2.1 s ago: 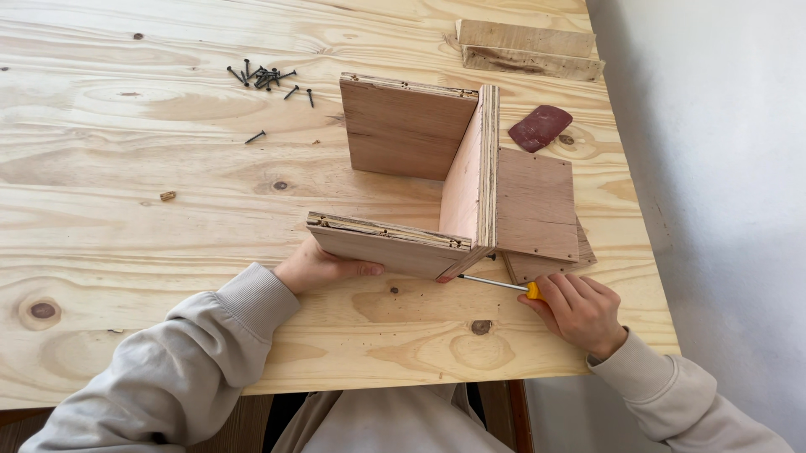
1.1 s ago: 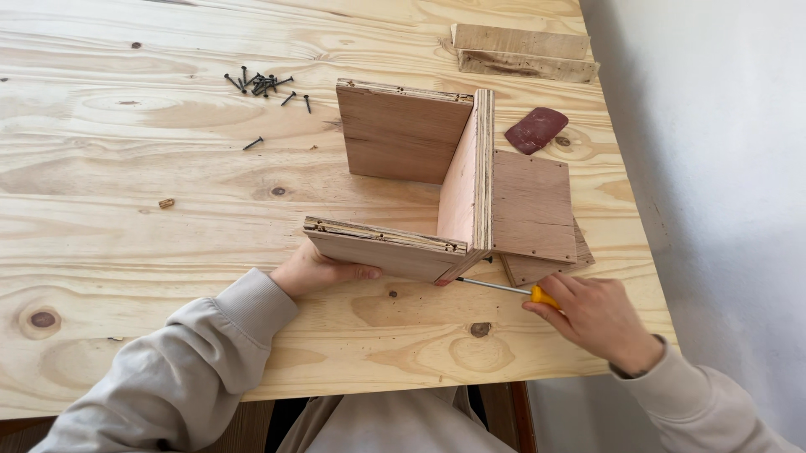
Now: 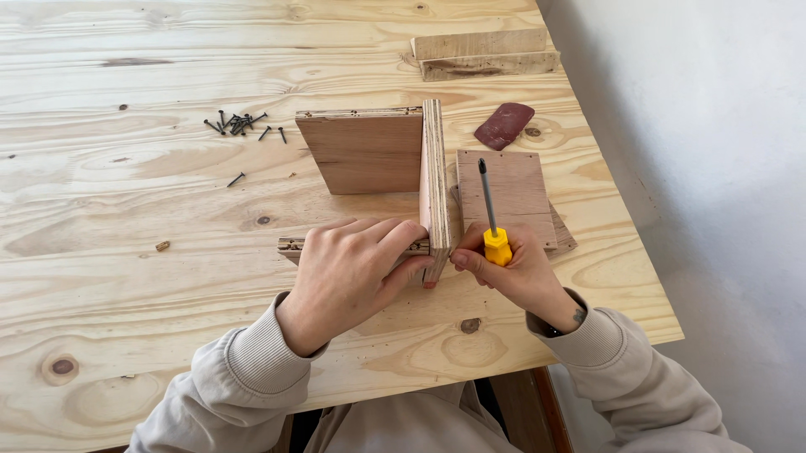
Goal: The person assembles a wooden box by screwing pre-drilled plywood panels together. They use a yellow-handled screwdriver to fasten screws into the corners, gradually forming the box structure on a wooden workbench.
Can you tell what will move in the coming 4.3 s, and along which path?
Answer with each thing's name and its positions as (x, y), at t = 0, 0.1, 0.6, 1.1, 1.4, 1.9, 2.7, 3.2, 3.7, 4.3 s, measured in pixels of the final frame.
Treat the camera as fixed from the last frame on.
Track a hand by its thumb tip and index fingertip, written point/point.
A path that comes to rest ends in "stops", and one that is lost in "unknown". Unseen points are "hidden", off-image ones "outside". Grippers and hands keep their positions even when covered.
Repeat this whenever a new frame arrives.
yellow-handled screwdriver: (495, 235) (495, 233) (474, 315) (488, 237) (491, 238) (492, 241) (545, 323) (553, 316) stops
U-shaped plywood box assembly: (380, 191) (382, 191) (382, 193) (387, 197) (389, 198) (388, 199) (390, 211) stops
black screw: (450, 258) (451, 256) (456, 257) hidden hidden hidden (448, 285) stops
left hand: (430, 256)/(409, 243) (420, 259)/(416, 242) (419, 256)/(414, 244) (407, 262)/(415, 237) (392, 258)/(411, 229) (428, 275)/(413, 255) (431, 290)/(456, 231) (434, 300)/(458, 220) (293, 260)/(309, 180) (358, 282)/(342, 264)
right hand: (455, 255)/(463, 265) (455, 258)/(461, 261) (464, 285)/(461, 271) (456, 257)/(462, 267) (458, 256)/(462, 268) (455, 260)/(457, 269) (560, 341)/(560, 317) (562, 323)/(569, 308) (569, 325)/(572, 309) (564, 331)/(575, 308)

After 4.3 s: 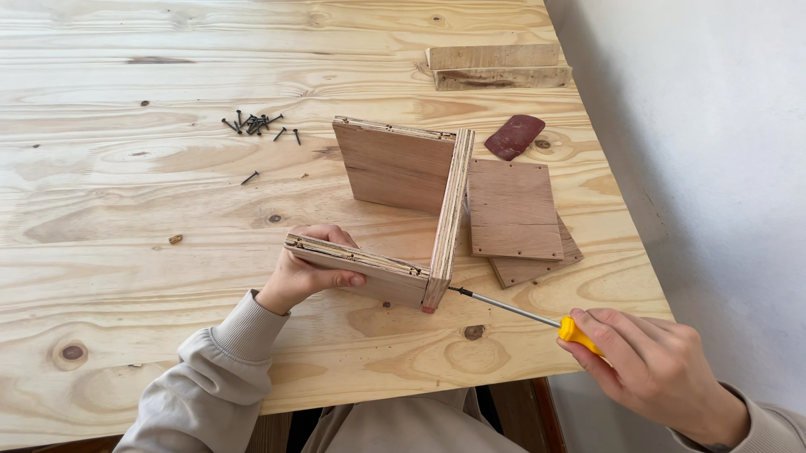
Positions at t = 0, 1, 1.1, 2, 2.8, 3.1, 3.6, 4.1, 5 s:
right hand: (566, 341)/(578, 318) (567, 337)/(583, 319) (568, 330)/(583, 312) (569, 329)/(583, 311) (591, 367)/(596, 329) (579, 342)/(583, 317) (576, 355)/(582, 343) (572, 356)/(588, 338) (584, 373)/(586, 339)

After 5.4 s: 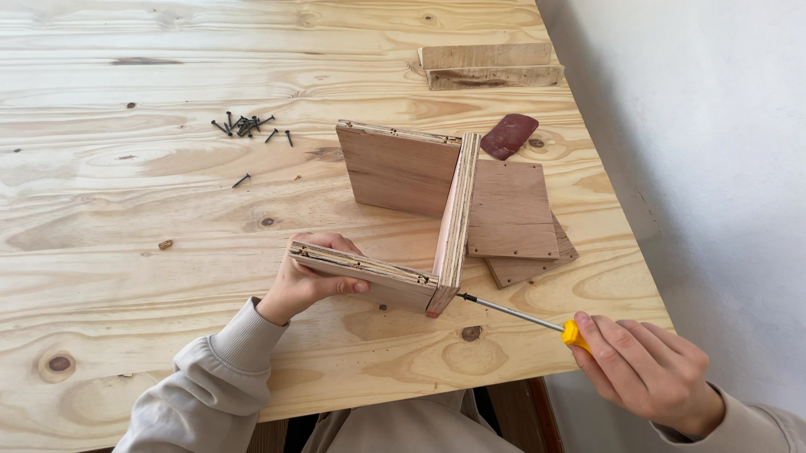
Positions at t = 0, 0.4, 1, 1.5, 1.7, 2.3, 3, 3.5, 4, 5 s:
yellow-handled screwdriver: (564, 331) (564, 327) (560, 331) (559, 346) (561, 341) (572, 346) (578, 337) (572, 331) (567, 337) (558, 337)
black screw: (461, 296) (461, 294) (460, 304) (460, 302) (463, 300) (473, 304) (474, 300) (478, 300) (473, 303) (466, 304)
right hand: (573, 340)/(580, 319) (573, 337)/(579, 316) (572, 336)/(574, 348) (568, 362)/(579, 339) (576, 361)/(572, 346) (579, 350)/(588, 334) (589, 364)/(594, 339) (586, 360)/(601, 338) (570, 354)/(583, 334) (566, 357)/(575, 340)

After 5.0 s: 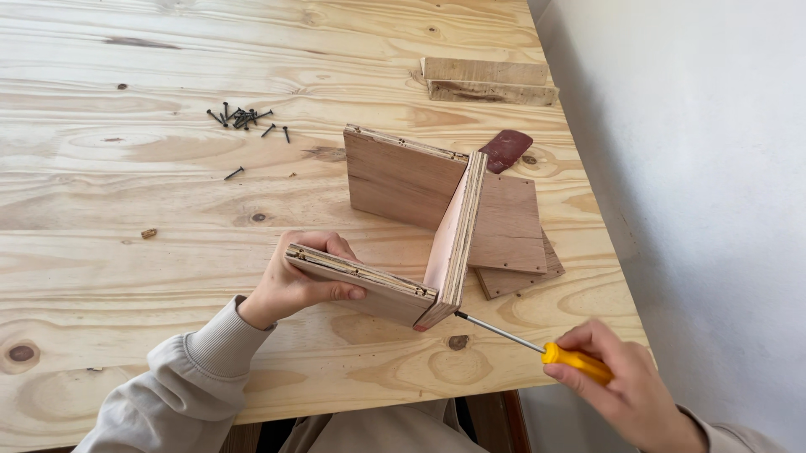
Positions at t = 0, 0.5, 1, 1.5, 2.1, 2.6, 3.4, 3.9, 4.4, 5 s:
yellow-handled screwdriver: (545, 351) (549, 352) (555, 344) (556, 357) (535, 359) (539, 360) (539, 360) (526, 364) (537, 354) (533, 354)
black screw: (457, 313) (462, 312) (465, 311) (456, 330) (441, 324) (440, 324) (443, 325) (441, 323) (443, 320) (448, 322)
left hand: (365, 297)/(351, 279) (368, 298)/(354, 277) (372, 298)/(356, 280) (364, 305)/(358, 280) (349, 305)/(339, 285) (347, 305)/(339, 281) (351, 305)/(341, 283) stops
right hand: (552, 371)/(561, 355) (564, 369)/(570, 352) (559, 365)/(569, 362) (567, 370)/(571, 350) (542, 371)/(531, 359) (549, 370)/(549, 360) (548, 362)/(554, 357) (537, 373)/(542, 367) (535, 366)/(551, 345) (539, 378)/(549, 348)

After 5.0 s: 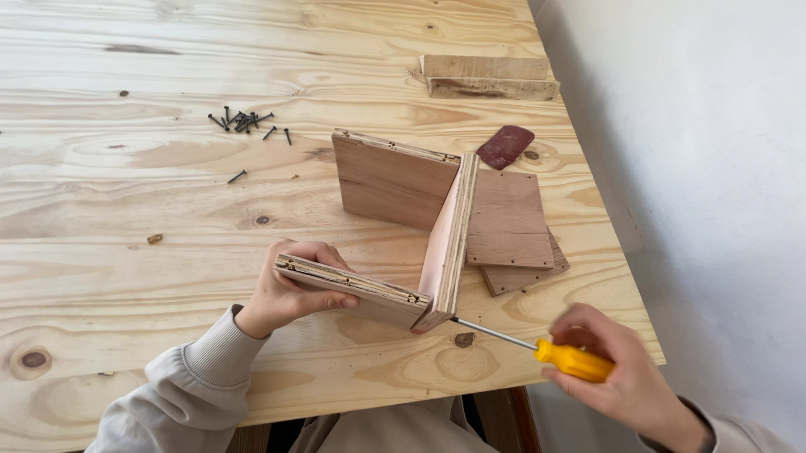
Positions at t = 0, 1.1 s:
right hand: (545, 373)/(554, 342) (557, 357)/(567, 338)

